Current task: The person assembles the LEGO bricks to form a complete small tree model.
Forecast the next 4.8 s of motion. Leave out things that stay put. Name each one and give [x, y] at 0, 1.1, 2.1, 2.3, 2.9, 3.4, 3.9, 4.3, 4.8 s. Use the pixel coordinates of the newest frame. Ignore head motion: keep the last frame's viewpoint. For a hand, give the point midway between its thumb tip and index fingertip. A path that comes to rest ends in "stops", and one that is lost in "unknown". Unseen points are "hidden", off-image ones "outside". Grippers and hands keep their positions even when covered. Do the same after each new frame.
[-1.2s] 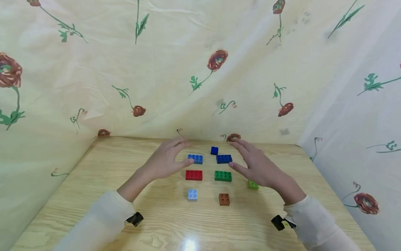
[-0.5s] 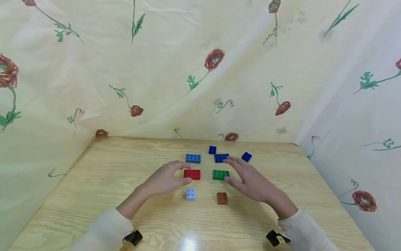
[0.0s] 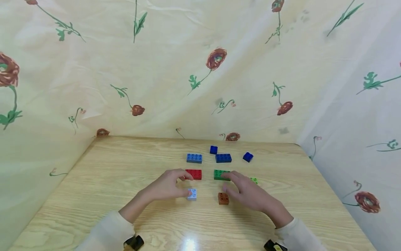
small pale blue square brick: [192, 195] [192, 195] [198, 194] [197, 194] [197, 199] stops
small brown square brick: [223, 199] [223, 198] [206, 191] [204, 192] [200, 192] stops
left hand: [199, 186] [196, 195] [203, 195] stops
right hand: [227, 182] [229, 198] [213, 193] [210, 194] stops

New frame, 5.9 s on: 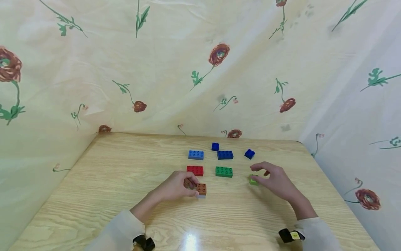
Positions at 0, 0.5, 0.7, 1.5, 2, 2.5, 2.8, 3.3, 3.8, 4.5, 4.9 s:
small lime green square brick: [254, 180] [254, 180] [255, 178] [246, 176] [230, 177] [212, 182] [204, 184] stops
right hand: [257, 173] [265, 178] [265, 178] [256, 176] [240, 179] [221, 184] [213, 185] stops

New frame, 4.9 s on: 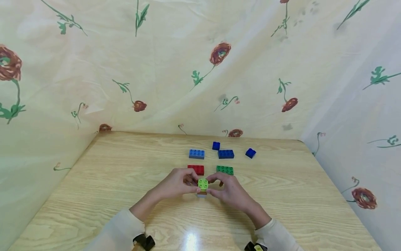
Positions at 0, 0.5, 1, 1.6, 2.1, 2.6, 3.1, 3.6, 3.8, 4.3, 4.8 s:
small pale blue square brick: [202, 196] [202, 196] [202, 196] [202, 195] [203, 195] [203, 194] [205, 190] stops
small brown square brick: [202, 193] [202, 193] [202, 193] [202, 192] [203, 192] [204, 191] [204, 188] stops
left hand: [205, 186] [206, 187] [206, 182] [205, 167] [203, 170] [199, 169] [196, 170] [199, 172] [200, 173] [202, 174] [203, 175]

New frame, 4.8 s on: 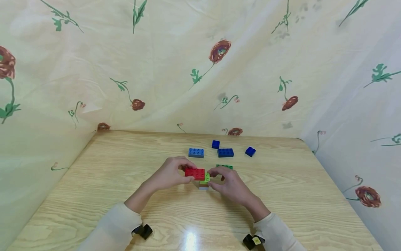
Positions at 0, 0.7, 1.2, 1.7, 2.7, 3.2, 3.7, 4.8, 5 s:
long green brick: [225, 167] [225, 167] [225, 167] [225, 167] [225, 167] [224, 169] [224, 170] [215, 176] [215, 176]
right hand: [214, 179] [213, 179] [213, 179] [213, 179] [226, 165] [230, 169] [230, 170] [219, 177] [219, 177]

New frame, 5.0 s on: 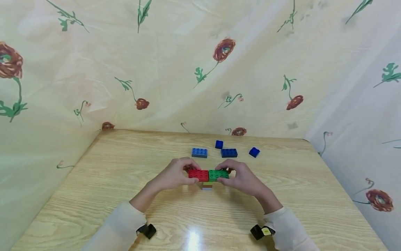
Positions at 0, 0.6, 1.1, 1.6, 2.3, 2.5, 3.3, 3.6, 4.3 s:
right hand: [222, 177] [221, 178] [220, 178] [221, 177] [221, 177] [225, 172] [241, 149] [241, 148] [240, 152]

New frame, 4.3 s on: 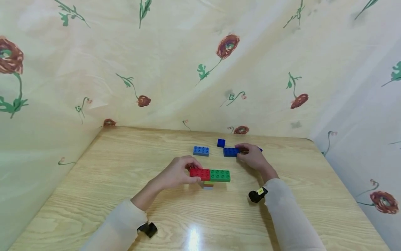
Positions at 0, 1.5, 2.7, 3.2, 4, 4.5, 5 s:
long dark blue brick: [231, 152] [214, 164] [207, 171] stops
right hand: [242, 151] [227, 164] [218, 173] stops

